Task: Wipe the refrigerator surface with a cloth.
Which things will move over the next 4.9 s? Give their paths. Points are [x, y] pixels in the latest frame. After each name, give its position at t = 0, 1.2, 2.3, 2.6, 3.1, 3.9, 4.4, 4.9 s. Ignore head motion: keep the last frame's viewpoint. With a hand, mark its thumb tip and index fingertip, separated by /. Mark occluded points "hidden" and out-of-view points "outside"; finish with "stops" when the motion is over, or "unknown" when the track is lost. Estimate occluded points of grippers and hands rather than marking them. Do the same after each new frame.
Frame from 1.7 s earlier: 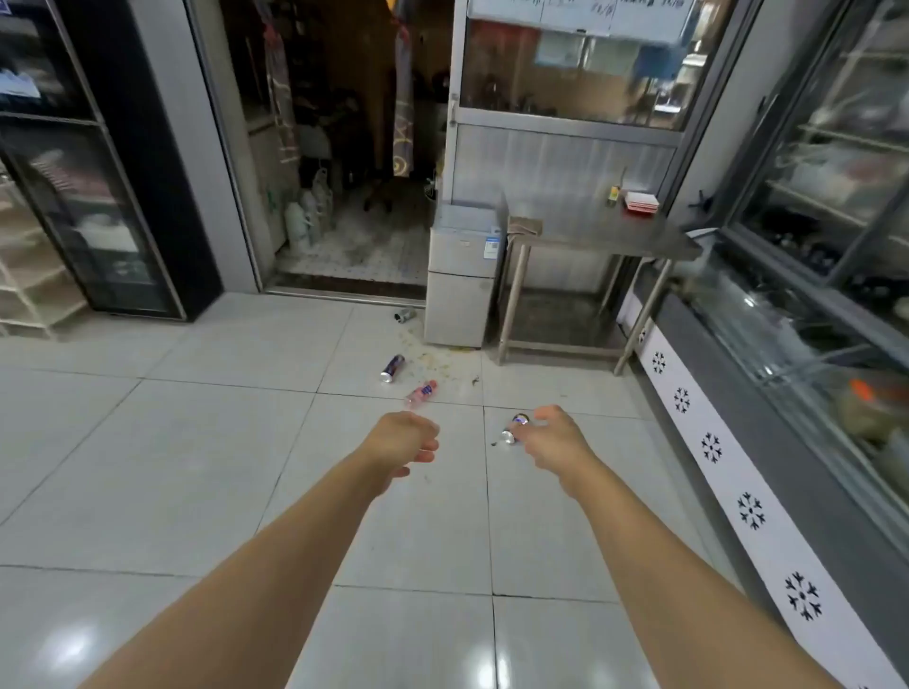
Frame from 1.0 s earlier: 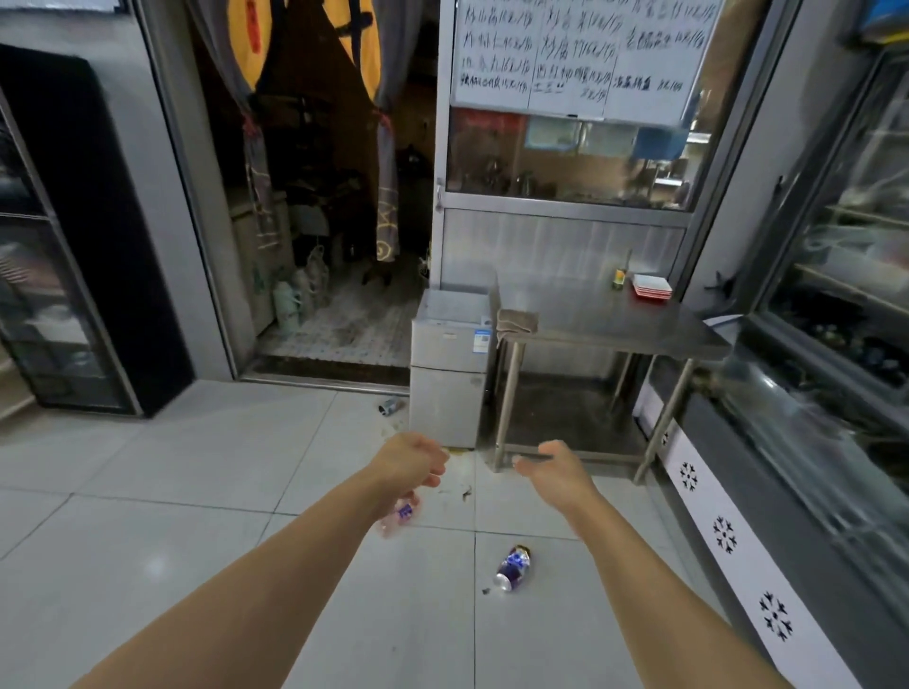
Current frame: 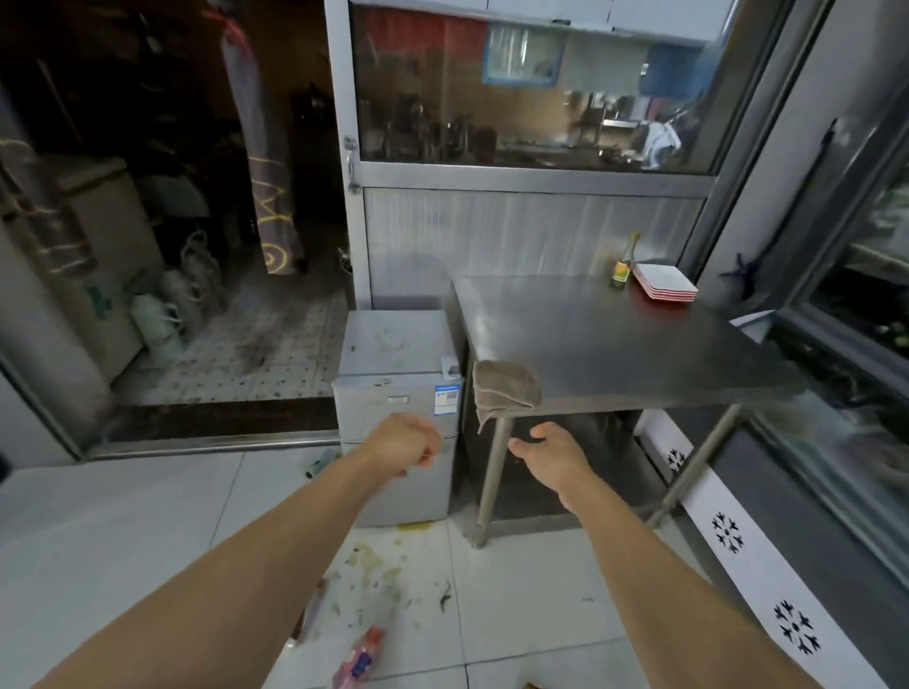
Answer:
brown cleaning cloth: [504, 386] [455, 360] [321, 328] [360, 319] [384, 307] [415, 333] [418, 322] [422, 315]
left hand: [439, 437]/[446, 435] [403, 359]/[410, 360] [306, 323]/[302, 317] [323, 313]/[325, 301] [344, 309]/[353, 302] [389, 321]/[409, 314] stops
right hand: [508, 438]/[525, 435] [455, 355]/[462, 359] [340, 329]/[342, 322] [371, 317]/[374, 314] [389, 307]/[399, 309] [405, 339]/[421, 329] [404, 325]/[421, 320] [412, 318]/[427, 310]

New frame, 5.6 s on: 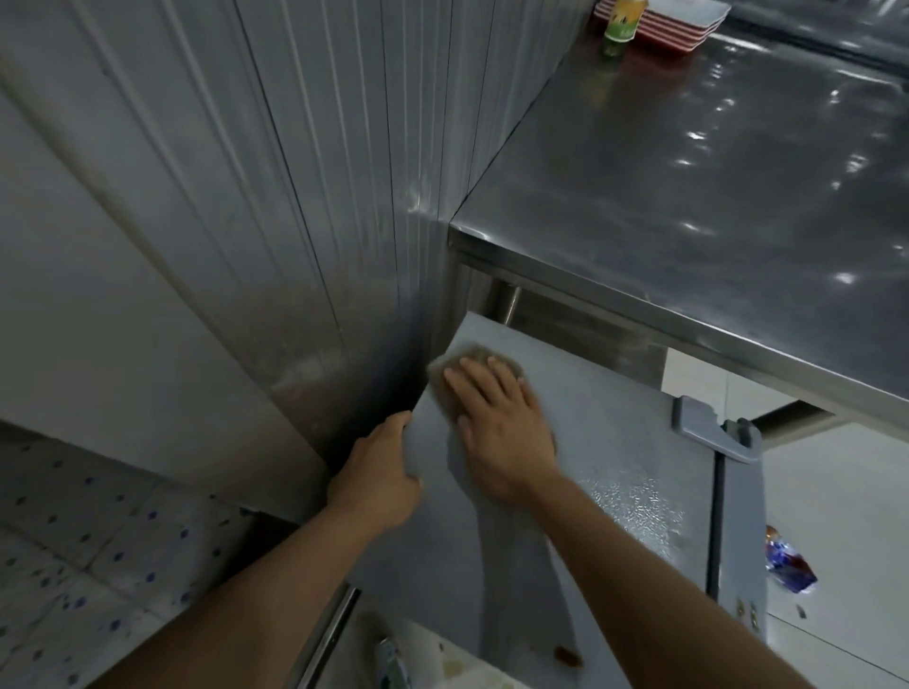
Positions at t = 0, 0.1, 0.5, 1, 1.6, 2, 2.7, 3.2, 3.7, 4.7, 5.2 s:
brown cleaning cloth: [476, 384] [481, 339] [455, 377] [464, 358] [562, 417] [582, 504] [557, 595] [382, 527] [399, 453] [430, 585] [465, 578]
left hand: [424, 469]/[416, 408] [421, 469]/[413, 406] [422, 470]/[404, 434] [404, 517]/[380, 496] [398, 534]/[385, 491] [446, 572]/[434, 502] [341, 583]/[366, 508] [327, 582]/[326, 515] [306, 600]/[318, 529] [318, 624]/[331, 541] [394, 620]/[405, 546]
right hand: [460, 411]/[450, 363] [465, 359]/[462, 317] [421, 396]/[410, 384] [448, 385]/[432, 348] [549, 449]/[537, 397] [569, 547]/[550, 483] [506, 662]/[531, 565] [332, 598]/[346, 505] [378, 489]/[375, 432] [447, 662]/[412, 583] [444, 636]/[444, 553]

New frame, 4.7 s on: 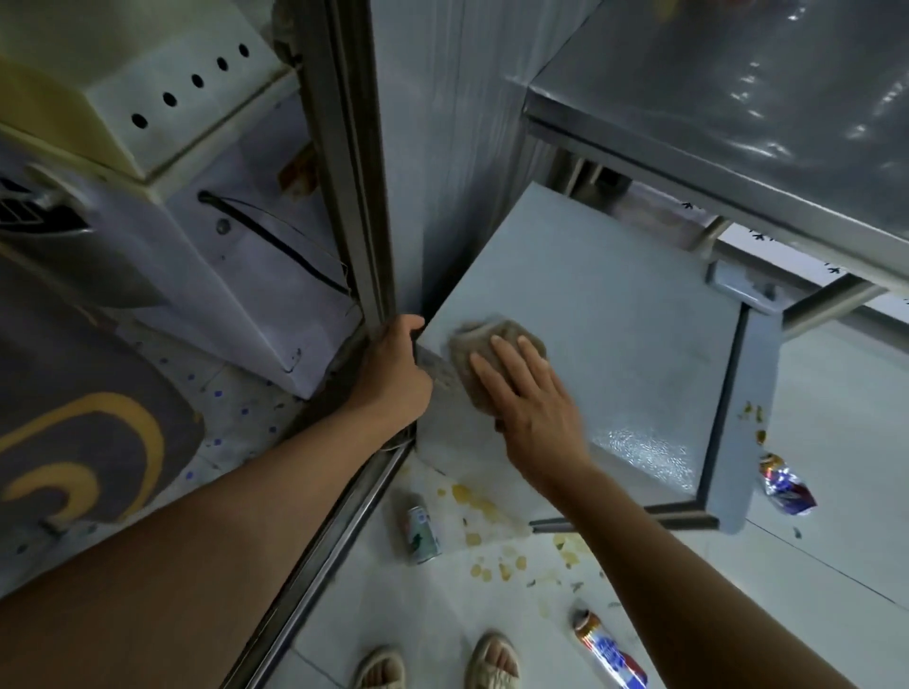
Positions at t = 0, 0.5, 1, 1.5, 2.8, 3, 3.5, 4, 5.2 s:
brown cleaning cloth: [494, 362] [524, 354] [682, 424] [750, 382] [685, 318] [662, 351] [652, 321] [670, 252] [724, 270]
left hand: [413, 367]/[422, 315] [471, 369]/[479, 324] [595, 400]/[612, 356] [615, 387]/[608, 366] [590, 351]/[606, 319] [585, 322]/[601, 303] [597, 273]/[612, 234] [595, 276]/[614, 238] [620, 293]/[658, 249]
right hand: [502, 423]/[482, 355] [503, 398]/[510, 332] [626, 445]/[672, 392] [717, 382]/[755, 349] [651, 336]/[662, 291] [630, 380]/[630, 332] [618, 341]/[632, 308] [637, 261]/[655, 226] [693, 267]/[711, 238]

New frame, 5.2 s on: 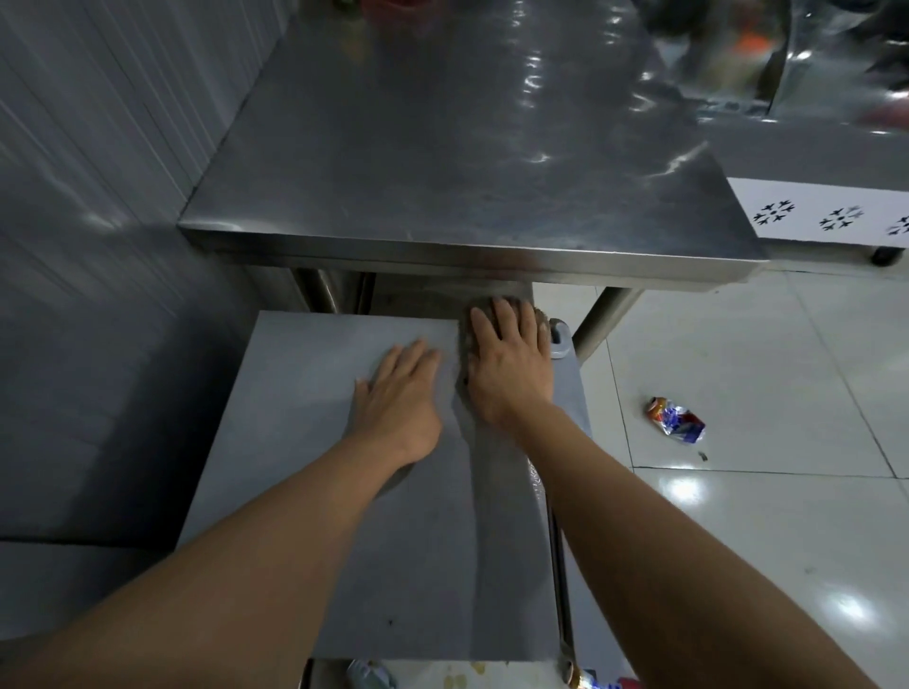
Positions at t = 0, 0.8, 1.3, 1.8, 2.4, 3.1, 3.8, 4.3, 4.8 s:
brown cleaning cloth: [504, 334] [567, 373] [566, 357] [570, 371] [564, 430] [505, 576] [590, 602] [590, 611] [590, 641]
left hand: [413, 406]/[432, 336] [417, 397]/[432, 339] [440, 391]/[431, 343] [456, 477]/[473, 421] [438, 486]/[445, 417] [398, 520]/[414, 445] [412, 601]/[417, 530] [407, 606]/[410, 545] [414, 615]/[415, 553]
right hand: [473, 345]/[479, 302] [525, 397]/[560, 351] [552, 363]/[573, 326] [547, 382]/[579, 340] [524, 459]/[530, 400] [462, 630]/[460, 552] [556, 650]/[562, 575] [556, 634]/[564, 569] [557, 644]/[576, 613]

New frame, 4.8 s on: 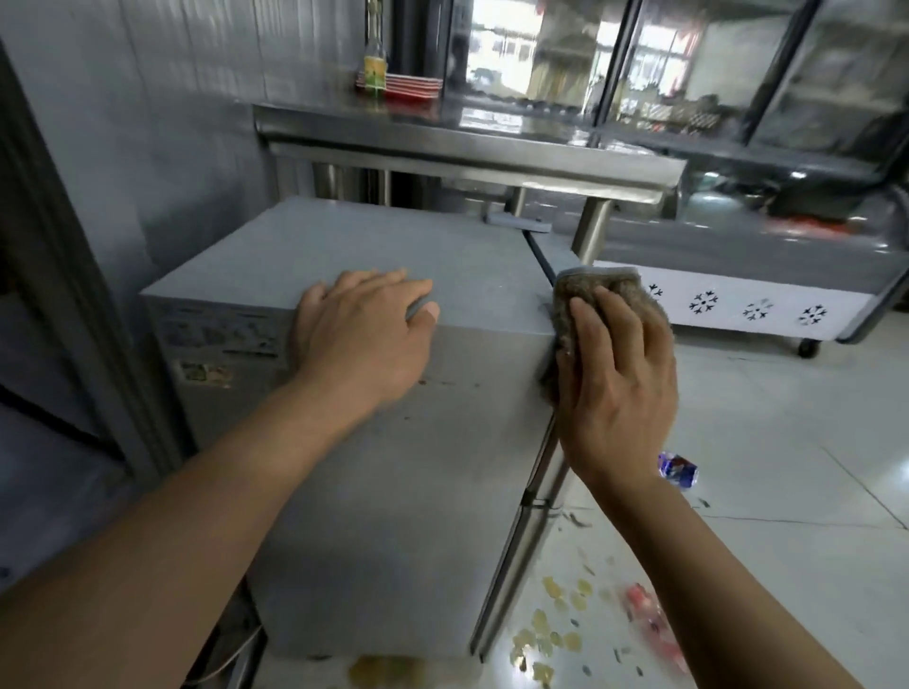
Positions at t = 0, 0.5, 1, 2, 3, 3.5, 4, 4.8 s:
brown cleaning cloth: [604, 320] [602, 339] [373, 328] [197, 295] [279, 341] [387, 342] [471, 392] [600, 381]
left hand: [430, 295]/[428, 273] [340, 293]/[358, 295] [181, 295]/[217, 265] [121, 372]/[111, 335] [219, 425]/[194, 372] [295, 439]/[166, 375] [295, 431]/[166, 384] [290, 432]/[169, 385]
right hand: [572, 335]/[586, 297] [566, 363]/[588, 304] [358, 390]/[329, 324] [171, 362]/[144, 286] [287, 416]/[238, 359] [379, 417]/[353, 350] [453, 444]/[437, 388] [561, 408]/[593, 363]

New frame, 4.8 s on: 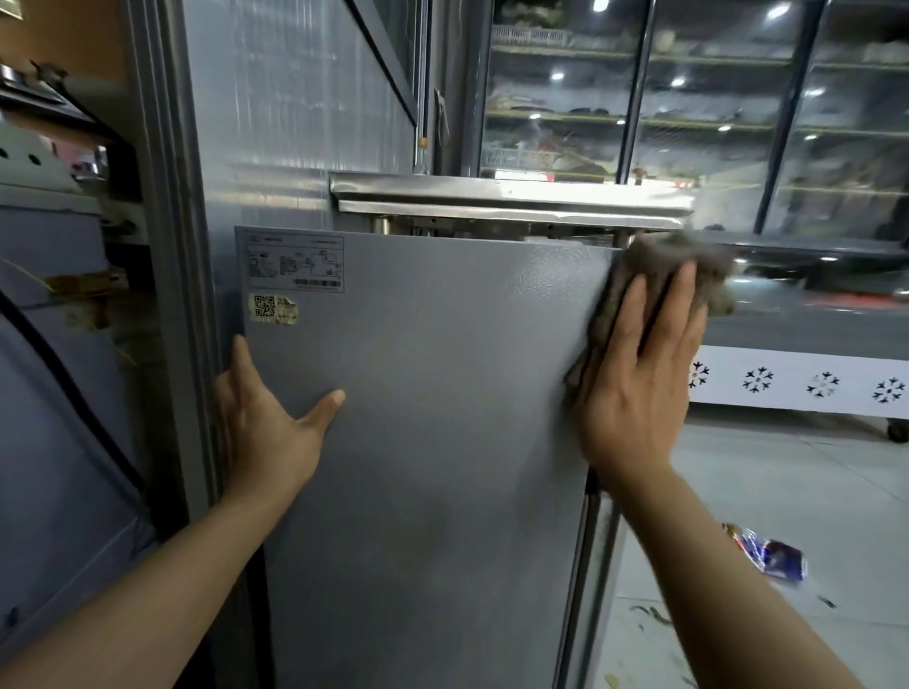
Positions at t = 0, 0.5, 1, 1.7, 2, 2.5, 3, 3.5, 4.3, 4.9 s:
brown cleaning cloth: [653, 298] [649, 316] [621, 491] [509, 429] [417, 554] [346, 511] [282, 452] [291, 558] [427, 541] [481, 587]
left hand: [340, 390]/[237, 330] [332, 432]/[241, 382] [332, 455]/[244, 412] [319, 502]/[262, 471] [317, 510]/[268, 485] [274, 571]/[271, 536] [246, 622]/[263, 577] [217, 647]/[235, 601] [317, 618]/[281, 565] [365, 599]/[267, 568]
right hand: [616, 339]/[642, 280] [625, 325]/[677, 260] [584, 517]/[597, 464] [469, 468]/[470, 414] [414, 594]/[382, 551] [342, 560]/[305, 515] [271, 507]/[247, 476] [306, 595]/[250, 566] [422, 588]/[387, 545] [491, 626]/[445, 588]

